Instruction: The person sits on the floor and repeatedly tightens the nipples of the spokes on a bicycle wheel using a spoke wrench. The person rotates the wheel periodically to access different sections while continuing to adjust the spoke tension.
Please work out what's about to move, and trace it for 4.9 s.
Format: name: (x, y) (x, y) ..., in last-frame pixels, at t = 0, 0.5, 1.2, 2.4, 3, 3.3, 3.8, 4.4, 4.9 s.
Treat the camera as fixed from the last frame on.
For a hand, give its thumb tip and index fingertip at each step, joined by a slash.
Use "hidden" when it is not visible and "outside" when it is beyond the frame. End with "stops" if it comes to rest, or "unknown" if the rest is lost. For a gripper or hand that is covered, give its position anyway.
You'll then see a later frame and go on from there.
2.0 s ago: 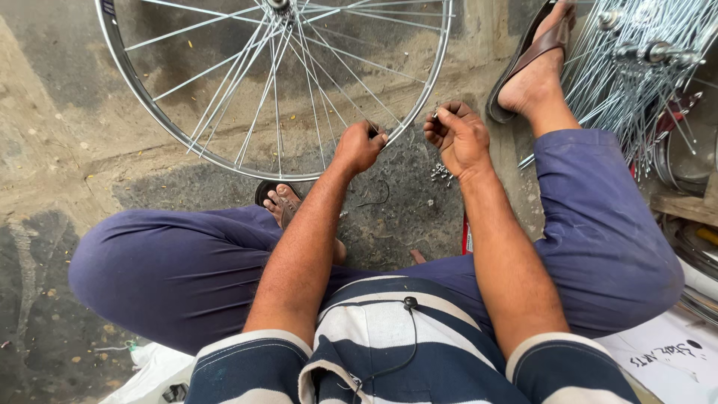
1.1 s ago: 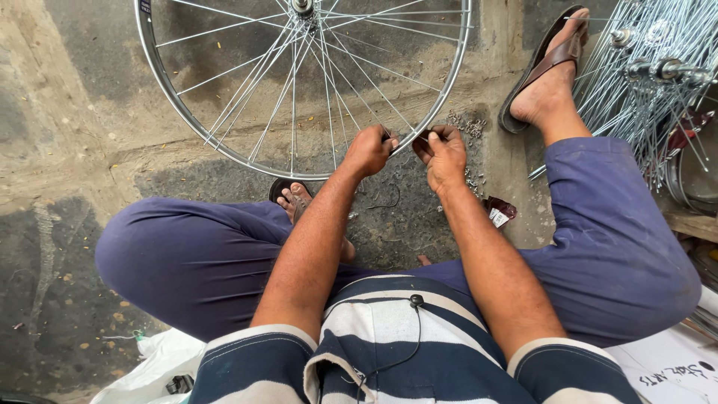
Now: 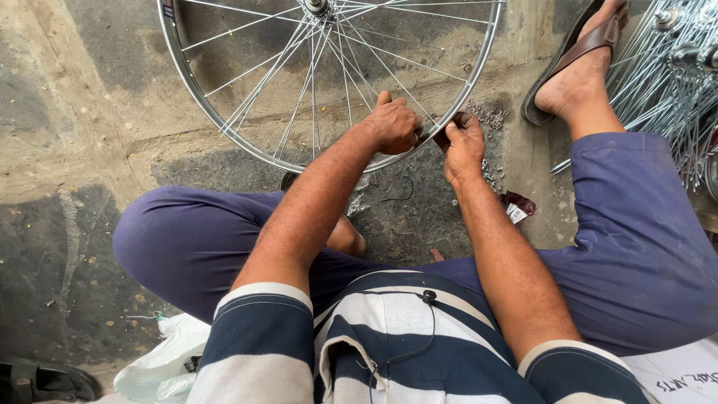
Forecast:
silver spoked bicycle wheel: (322, 9) (323, 9) (320, 12) (318, 18) (319, 20) (318, 14) outside outside (309, 1)
left hand: (416, 135)/(407, 143) (417, 145)/(414, 141) (415, 133)/(412, 145) (407, 126)/(395, 118) (409, 125)/(401, 119) (409, 126)/(400, 120) (416, 130)/(404, 111) (411, 114)/(404, 106) (438, 109)/(435, 108)
right hand: (447, 123)/(452, 117) (450, 122)/(455, 117) (450, 124)/(454, 117) (417, 153)/(419, 145) (419, 144)/(436, 138) (416, 142)/(434, 138) (419, 137)/(431, 126) (446, 114)/(450, 100) (443, 117)/(443, 109)

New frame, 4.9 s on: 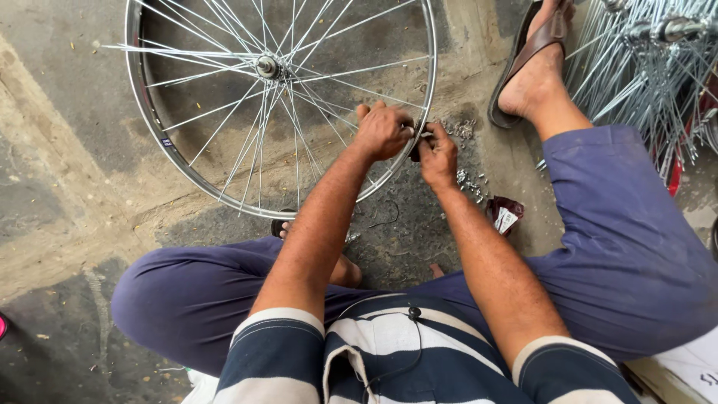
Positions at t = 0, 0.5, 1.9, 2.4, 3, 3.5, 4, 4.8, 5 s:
silver spoked bicycle wheel: (273, 67) (273, 69) (288, 56) (286, 53) (281, 59) (282, 69) (284, 87) (278, 90) (281, 80)
left hand: (410, 130)/(408, 129) (409, 132)/(410, 129) (327, 119)/(311, 120) (327, 130)/(328, 129) (366, 153)/(349, 148) (387, 156)/(373, 158) (384, 154)/(374, 147) stops
right hand: (419, 136)/(417, 128) (422, 132)/(420, 126) (429, 121)/(436, 107) (413, 129)/(430, 103) (416, 127)/(427, 104) (458, 142)/(460, 139) (459, 142)/(463, 138) (478, 165)/(487, 162) (470, 166)/(482, 162)

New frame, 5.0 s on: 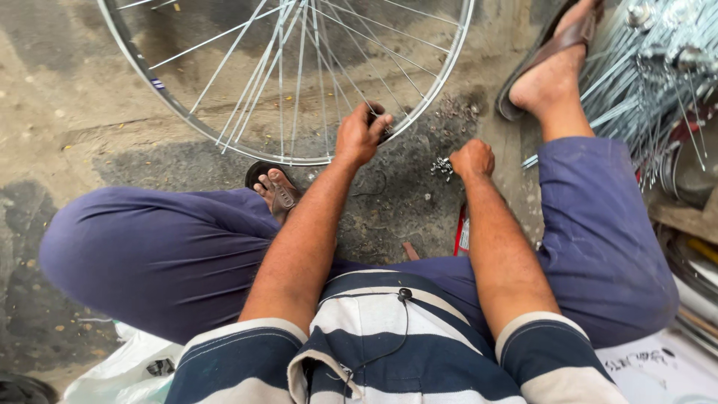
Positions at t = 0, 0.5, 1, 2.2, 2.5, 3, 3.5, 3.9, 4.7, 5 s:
silver spoked bicycle wheel: (292, 6) (291, 9) (291, 8) (292, 9) (293, 1) outside outside (297, 8) outside outside
small metal spoke nipple: hidden (420, 123) (402, 130) hidden hidden hidden hidden hidden hidden hidden
left hand: (389, 117)/(379, 113) (388, 108)/(378, 110) (387, 107)/(377, 109) (390, 108)/(378, 112) (390, 108)/(378, 109) (397, 126)/(388, 112) (406, 128)/(392, 105) (392, 139)/(376, 121) (406, 138)/(391, 118) (408, 140)/(391, 122)
right hand: (456, 153)/(466, 152) (428, 115)/(429, 115) (410, 130)/(406, 124) (397, 134)/(408, 132) (396, 134)/(406, 134) (401, 142)/(410, 125) (411, 139)/(421, 129) (465, 159)/(477, 158) (459, 164)/(463, 159) (471, 132)/(475, 130)

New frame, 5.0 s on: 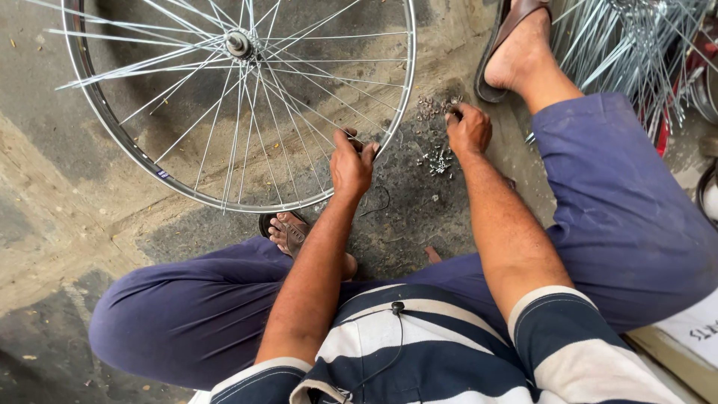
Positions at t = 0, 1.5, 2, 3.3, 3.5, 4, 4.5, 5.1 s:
silver spoked bicycle wheel: (239, 46) (260, 49) (271, 52) (263, 62) (259, 62) (261, 63) (261, 63) (256, 56)
left hand: (375, 146)/(352, 134) (387, 141)/(366, 127) (389, 132)/(392, 129) (357, 142)/(335, 142) (347, 139)/(340, 143) (368, 146)/(358, 142) (371, 142)/(362, 140) (372, 143)/(364, 138)
right hand: (449, 115)/(453, 111) (412, 125)/(419, 122) (393, 138)/(394, 134) (392, 154)/(391, 149) (393, 148)/(392, 144) (402, 146)/(400, 139) (388, 157)/(399, 151) (386, 155)/(398, 149)

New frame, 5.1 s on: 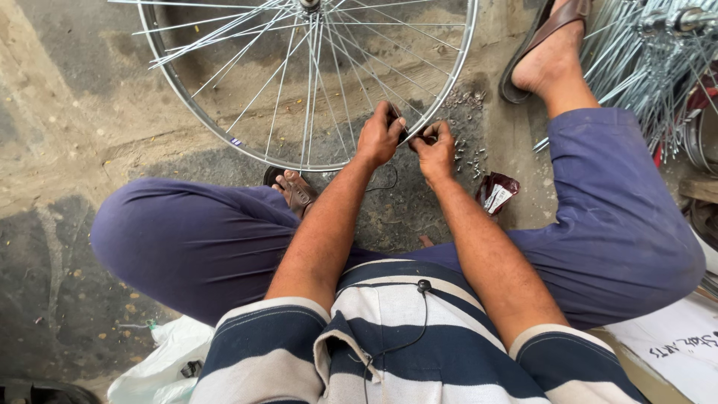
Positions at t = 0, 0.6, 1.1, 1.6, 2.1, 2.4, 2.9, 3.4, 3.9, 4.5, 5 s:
silver spoked bicycle wheel: (310, 7) outside outside (309, 10) outside outside stops
left hand: (403, 122)/(394, 116) (411, 123)/(398, 106) (413, 124)/(401, 103) (411, 124)/(395, 106) (412, 121)/(399, 101) (412, 121)/(398, 105) (407, 121)/(397, 102) (410, 122)/(399, 102) (388, 82)/(378, 87) (276, 32)/(282, 29) (275, 34)/(283, 41)
right hand: (410, 138)/(424, 135) (454, 117)/(458, 115) (462, 105)/(463, 98) (461, 133)/(457, 128) (453, 122)/(456, 119) (460, 97)/(463, 94) (449, 100)/(450, 98) (442, 110)/(440, 105) (435, 110)/(438, 105) (442, 99)/(445, 95) (444, 97)/(447, 93)

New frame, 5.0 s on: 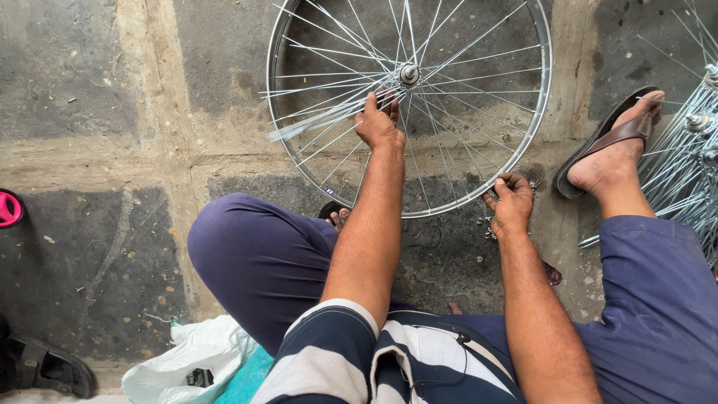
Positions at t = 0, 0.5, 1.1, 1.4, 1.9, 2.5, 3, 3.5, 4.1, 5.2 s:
silver spoked bicycle wheel: (409, 75) (405, 83) (410, 79) (408, 79) (397, 77) (388, 85) (388, 87) (390, 86) (390, 82) (391, 73)
left hand: (370, 96)/(373, 102) (369, 106)/(370, 109) (357, 99)/(357, 97) (350, 102)/(340, 108) (447, 177)/(438, 174) (446, 183)/(438, 180) (447, 183)/(439, 182) (446, 184)/(438, 184) (447, 184)/(439, 185) (447, 192)/(435, 180)
right hand: (498, 180)/(502, 177) (499, 180)/(502, 177) (500, 180)/(504, 178) (499, 178)/(502, 175) (490, 176)/(494, 174) (455, 208)/(459, 202) (454, 203)/(465, 200) (450, 205)/(462, 204) (450, 206)/(463, 203) (447, 202)/(444, 201)

